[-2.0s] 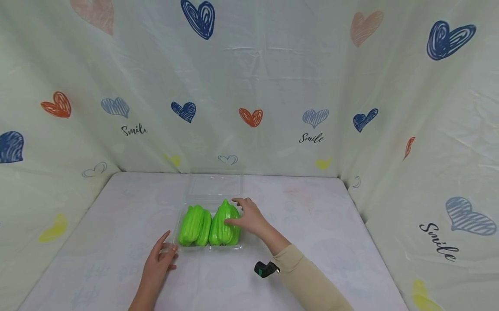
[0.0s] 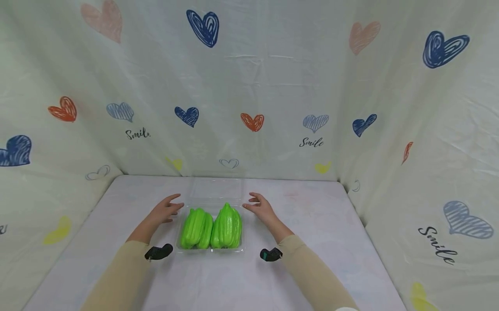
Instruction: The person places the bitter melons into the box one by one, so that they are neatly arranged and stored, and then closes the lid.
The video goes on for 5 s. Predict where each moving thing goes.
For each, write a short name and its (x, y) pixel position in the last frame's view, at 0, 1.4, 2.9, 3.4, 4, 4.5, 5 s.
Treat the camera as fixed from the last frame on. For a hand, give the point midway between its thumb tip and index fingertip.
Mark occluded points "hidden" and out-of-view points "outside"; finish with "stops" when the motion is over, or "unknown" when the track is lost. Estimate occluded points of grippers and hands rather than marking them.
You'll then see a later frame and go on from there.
left hand: (177, 202) (179, 203) (180, 202) (181, 199) (179, 189) (177, 186) (174, 191)
right hand: (244, 200) (241, 203) (241, 201) (242, 195) (242, 188) (242, 186) (243, 192)

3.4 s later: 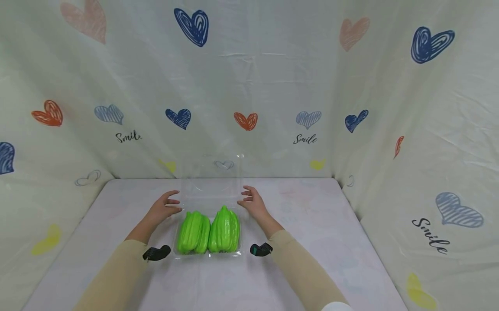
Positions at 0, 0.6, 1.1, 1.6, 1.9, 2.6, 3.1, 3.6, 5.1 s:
left hand: (175, 201) (173, 191) (171, 188) (168, 194) (167, 200) (165, 215) (165, 226) (164, 235) (162, 247)
right hand: (238, 195) (237, 188) (237, 186) (238, 192) (239, 198) (239, 211) (239, 221) (239, 231) (241, 243)

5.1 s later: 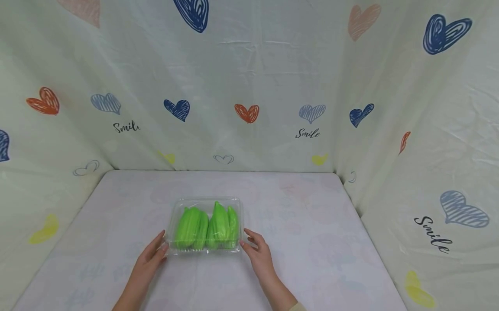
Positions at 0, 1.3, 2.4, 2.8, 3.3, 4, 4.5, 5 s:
clear plastic clamshell box: (206, 225) (205, 229) (206, 227) (207, 227) (208, 227) (217, 222) (223, 218) (231, 214)
green bitter melon: (221, 224) (221, 224) (221, 224) (221, 224) (222, 224) (232, 220) (238, 216) (245, 212)
left hand: (160, 240) (159, 251) (162, 249) (162, 248) (162, 248) (173, 242) (181, 238) (191, 234)
right hand: (240, 238) (238, 246) (238, 245) (238, 245) (239, 245) (248, 238) (255, 235) (263, 231)

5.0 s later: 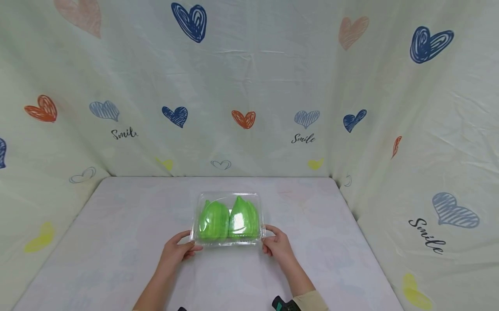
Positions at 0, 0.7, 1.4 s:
clear plastic clamshell box: (228, 219) (238, 215) (239, 216)
green bitter melon: (242, 216) (252, 214) (253, 213)
left hand: (189, 240) (200, 236) (202, 234)
right hand: (261, 235) (270, 232) (271, 231)

